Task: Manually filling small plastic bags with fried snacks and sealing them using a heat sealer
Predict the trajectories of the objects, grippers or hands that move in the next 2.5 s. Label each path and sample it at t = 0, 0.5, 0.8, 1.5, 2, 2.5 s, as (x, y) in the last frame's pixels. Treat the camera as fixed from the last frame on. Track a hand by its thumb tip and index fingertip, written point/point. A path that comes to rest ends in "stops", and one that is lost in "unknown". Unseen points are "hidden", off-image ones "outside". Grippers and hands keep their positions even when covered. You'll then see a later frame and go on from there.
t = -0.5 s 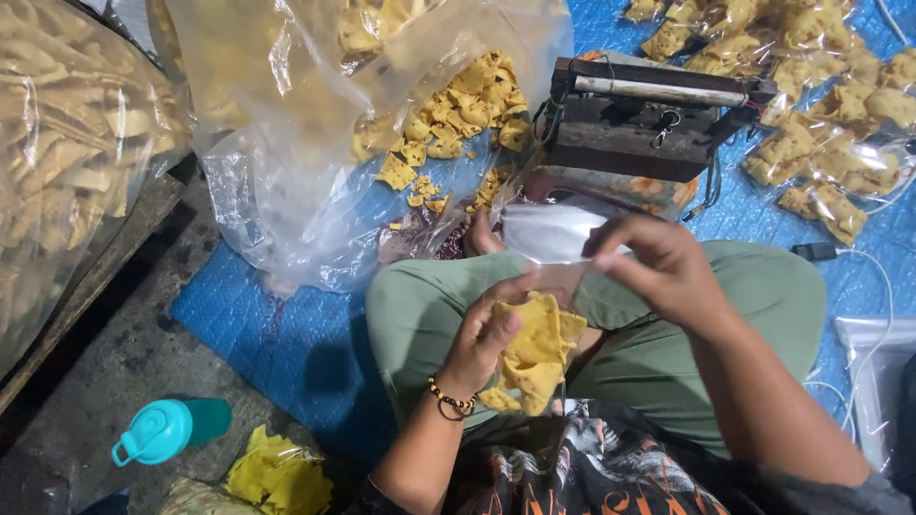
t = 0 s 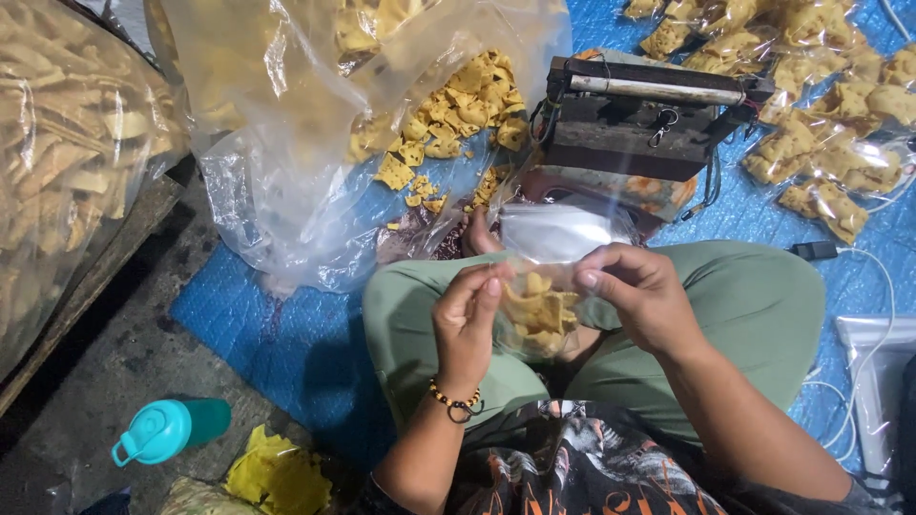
small clear plastic bag of yellow fried snacks: (540, 308) (566, 302) (599, 258) (639, 176) (639, 174) (655, 247)
left hand: (494, 281)/(508, 266) (512, 260)/(516, 250) (568, 241)/(583, 221) (614, 110)/(613, 114) (610, 110)/(609, 113) (650, 200)/(652, 201)
right hand: (582, 276)/(578, 274) (621, 263)/(624, 256) (644, 260)/(643, 249) (696, 122)/(692, 125) (696, 121)/(692, 122) (675, 198)/(661, 196)

